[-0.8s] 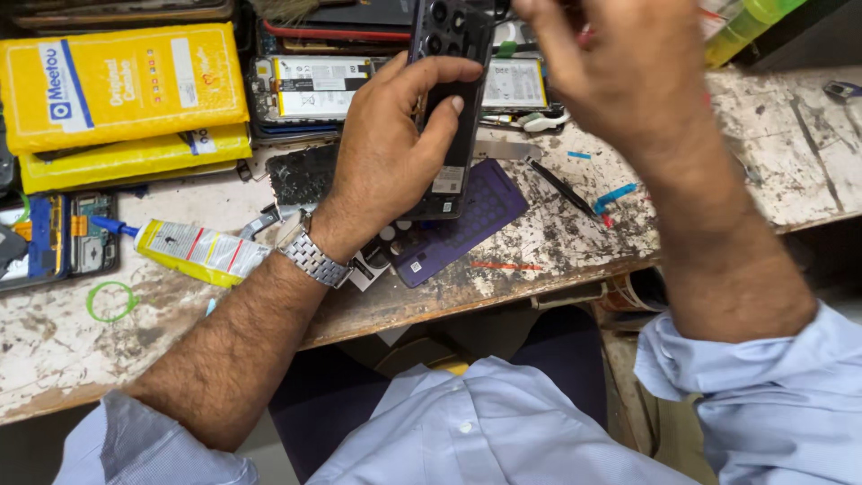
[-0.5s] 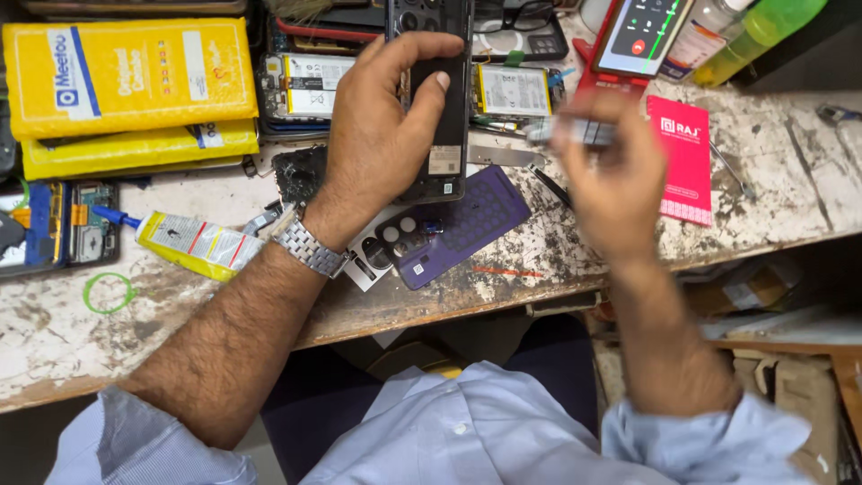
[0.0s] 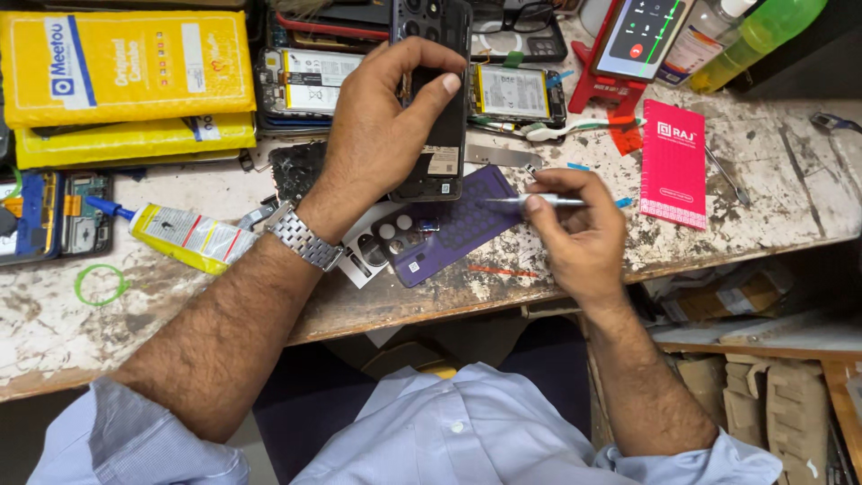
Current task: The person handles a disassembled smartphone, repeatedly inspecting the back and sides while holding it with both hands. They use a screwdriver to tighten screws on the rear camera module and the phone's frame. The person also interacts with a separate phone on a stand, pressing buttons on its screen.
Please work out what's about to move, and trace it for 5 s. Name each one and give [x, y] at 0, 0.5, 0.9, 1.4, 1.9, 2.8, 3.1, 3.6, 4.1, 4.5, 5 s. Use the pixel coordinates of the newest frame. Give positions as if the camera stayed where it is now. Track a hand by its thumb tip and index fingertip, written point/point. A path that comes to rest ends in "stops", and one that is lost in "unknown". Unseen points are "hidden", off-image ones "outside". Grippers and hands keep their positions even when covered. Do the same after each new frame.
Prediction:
black smartphone with back cover removed: [430, 97] [456, 142] [464, 144] [466, 144] [463, 144] [464, 145] [466, 145] [491, 147] [493, 156] [492, 159] [483, 160]
silver precision screwdriver: [544, 201] [576, 151] [573, 145] [573, 146] [573, 148] [566, 155] [601, 137] [614, 118] [605, 89] [587, 79] [588, 64]
left hand: [451, 84]/[456, 69] [485, 124]/[495, 116] [493, 130]/[497, 129] [494, 134]/[495, 132] [491, 129]/[492, 130] [489, 132]/[495, 131] [491, 132]/[497, 133] [507, 145]/[508, 142] [511, 153]/[511, 151] [510, 157]/[509, 155] [503, 151]/[503, 148]
right hand: [532, 201]/[543, 178] [573, 150]/[594, 124] [567, 149]/[589, 123] [565, 151]/[589, 122] [562, 154]/[586, 127] [554, 166]/[578, 139] [586, 145]/[615, 118] [597, 123]/[630, 94] [590, 97]/[617, 64] [579, 101]/[591, 72] [595, 75]/[624, 59]

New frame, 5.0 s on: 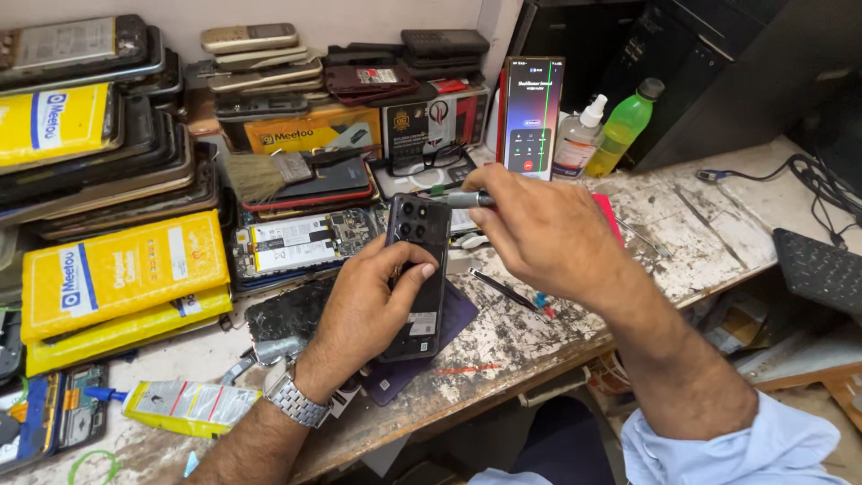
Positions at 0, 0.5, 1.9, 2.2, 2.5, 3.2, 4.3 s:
black smartphone with back cover removed: [414, 276] [410, 275] [407, 271] [407, 268] [406, 267] [390, 247] [389, 246]
silver precision screwdriver: [461, 199] [453, 195] [444, 185] [445, 182] [505, 162] hidden hidden
left hand: [425, 267]/[428, 264] [424, 267]/[426, 262] [420, 262]/[420, 258] [417, 258]/[417, 252] [415, 256]/[416, 251] [396, 229]/[401, 227] [395, 228]/[402, 226]
right hand: [466, 206]/[484, 190] [457, 195]/[472, 185] [439, 194]/[442, 169] [441, 196]/[443, 171] [503, 150]/[510, 120] [540, 154]/[559, 128] [535, 147]/[551, 132]

